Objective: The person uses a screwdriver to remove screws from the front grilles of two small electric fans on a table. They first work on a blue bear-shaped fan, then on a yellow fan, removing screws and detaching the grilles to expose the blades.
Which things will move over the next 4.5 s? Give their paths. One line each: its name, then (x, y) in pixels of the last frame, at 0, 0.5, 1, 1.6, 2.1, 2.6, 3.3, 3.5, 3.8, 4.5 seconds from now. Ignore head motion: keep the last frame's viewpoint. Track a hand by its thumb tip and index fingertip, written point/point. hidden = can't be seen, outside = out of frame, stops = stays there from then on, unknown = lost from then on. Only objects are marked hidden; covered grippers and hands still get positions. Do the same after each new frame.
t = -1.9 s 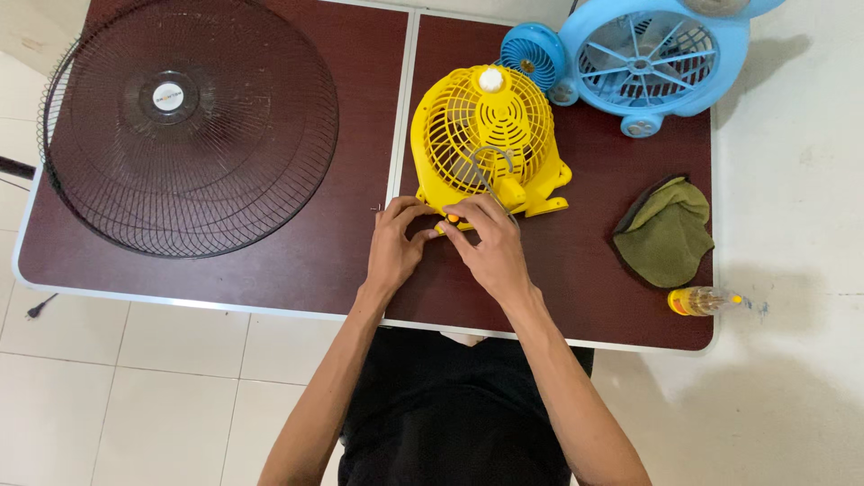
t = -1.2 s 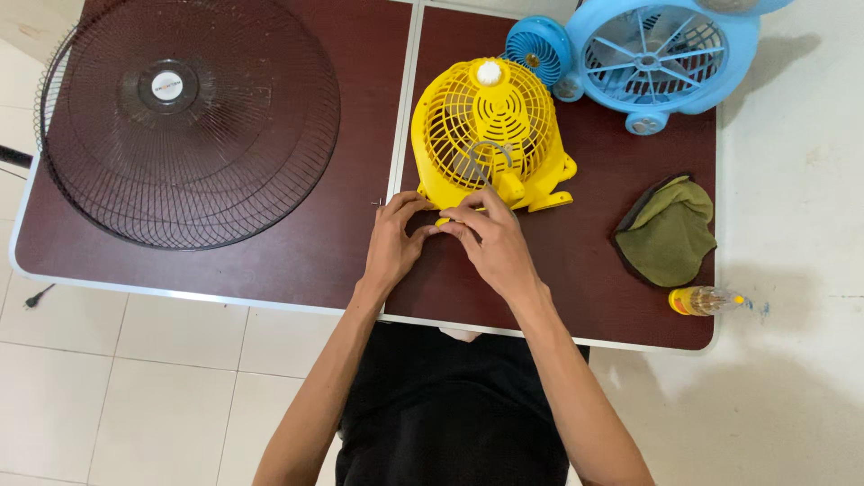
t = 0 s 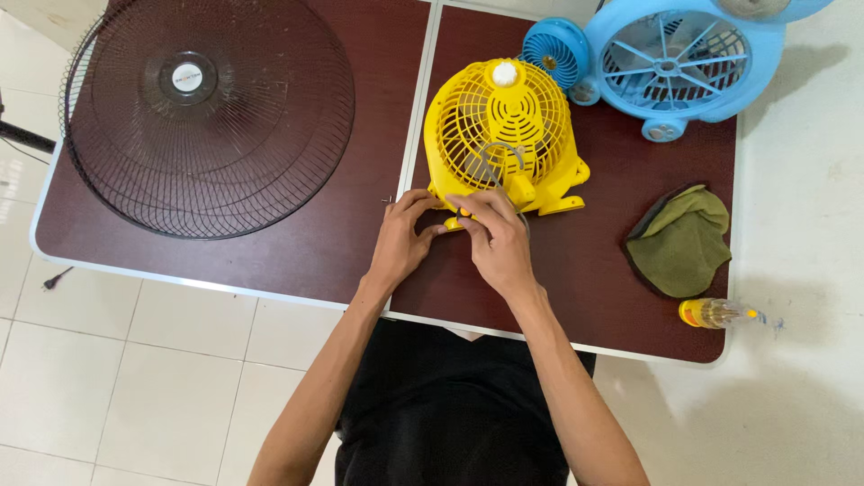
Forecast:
left hand: (443, 231)/(438, 204) (420, 215)/(426, 205) (386, 217)/(401, 210) (410, 212)/(419, 205) (414, 214)/(423, 206) (434, 223)/(437, 214) (474, 221)/(456, 201) (481, 224)/(478, 202) (477, 222)/(473, 200) (479, 219)/(455, 204)
right hand: (460, 218)/(451, 199) (474, 224)/(453, 209) (464, 224)/(452, 208) (458, 221)/(451, 206) (451, 225)/(448, 212) (466, 215)/(476, 205) (519, 187)/(524, 172) (512, 194)/(519, 173) stops

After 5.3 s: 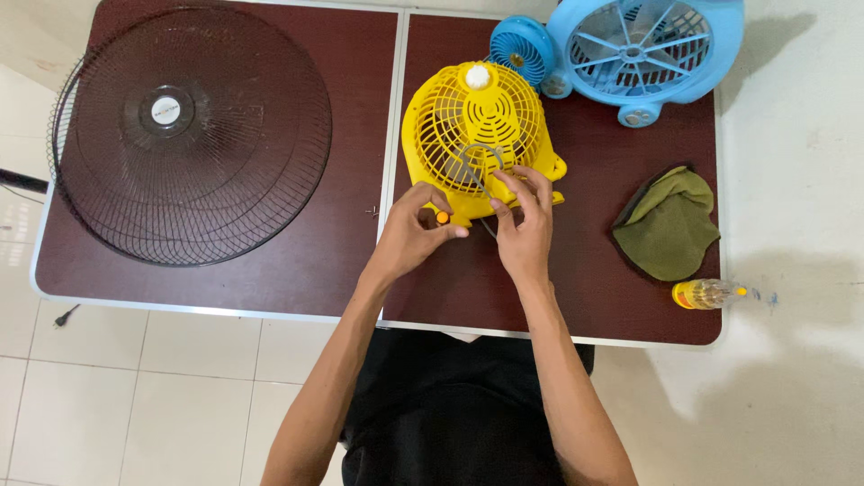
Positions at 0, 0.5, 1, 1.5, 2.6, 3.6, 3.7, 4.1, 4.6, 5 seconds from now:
orange and black screwdriver: (441, 217) (445, 213) (442, 216) (444, 215) (443, 212) (447, 214) (444, 216) (446, 216) (437, 210) (437, 200)
left hand: (466, 231)/(446, 215) (458, 223)/(448, 205) (461, 228)/(440, 214) (453, 222)/(443, 213) (462, 222)/(444, 204) (456, 225)/(460, 213) (457, 229)/(445, 212) (457, 229)/(442, 217) (454, 222)/(438, 205) (445, 211)/(443, 195)

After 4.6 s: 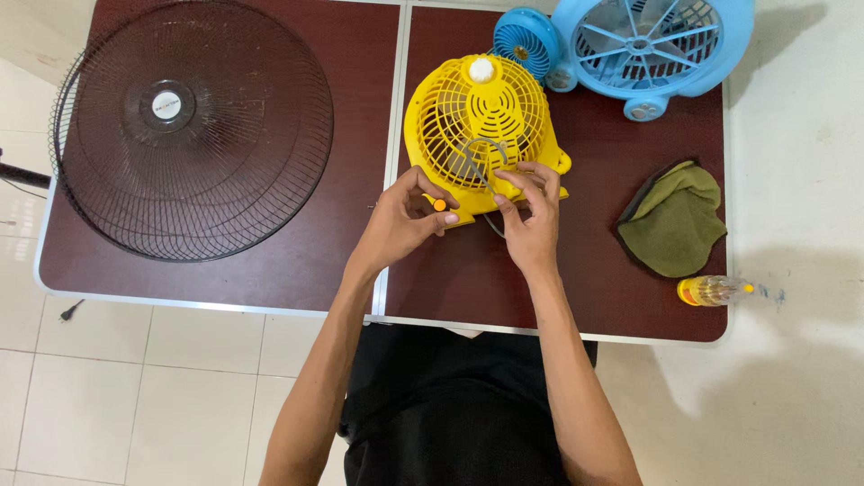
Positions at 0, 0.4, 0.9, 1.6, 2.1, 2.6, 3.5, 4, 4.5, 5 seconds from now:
yellow plastic fan: (481, 138) (478, 136) (478, 136) (476, 138) (476, 143) (475, 120) (471, 127) (463, 130) stops
orange and black screwdriver: (439, 205) (438, 196) (464, 204) (566, 185) (557, 140) (570, 135) (558, 130) (547, 121) (547, 140) (468, 192)
left hand: (456, 217)/(440, 201) (447, 206)/(445, 191) (467, 208)/(466, 188) (415, 198)/(400, 169) (424, 177)/(414, 151) (419, 174)/(395, 128) (417, 173)/(398, 134) (414, 170)/(395, 138) (399, 177)/(398, 155) (424, 222)/(417, 185)
right hand: (491, 195)/(497, 176) (494, 205)/(503, 173) (454, 227)/(471, 199) (555, 191)/(568, 165) (547, 148)/(557, 133) (557, 143)/(572, 117) (548, 135)/(560, 111) (538, 126)/(551, 103) (520, 151)/(534, 132) (448, 204)/(455, 192)

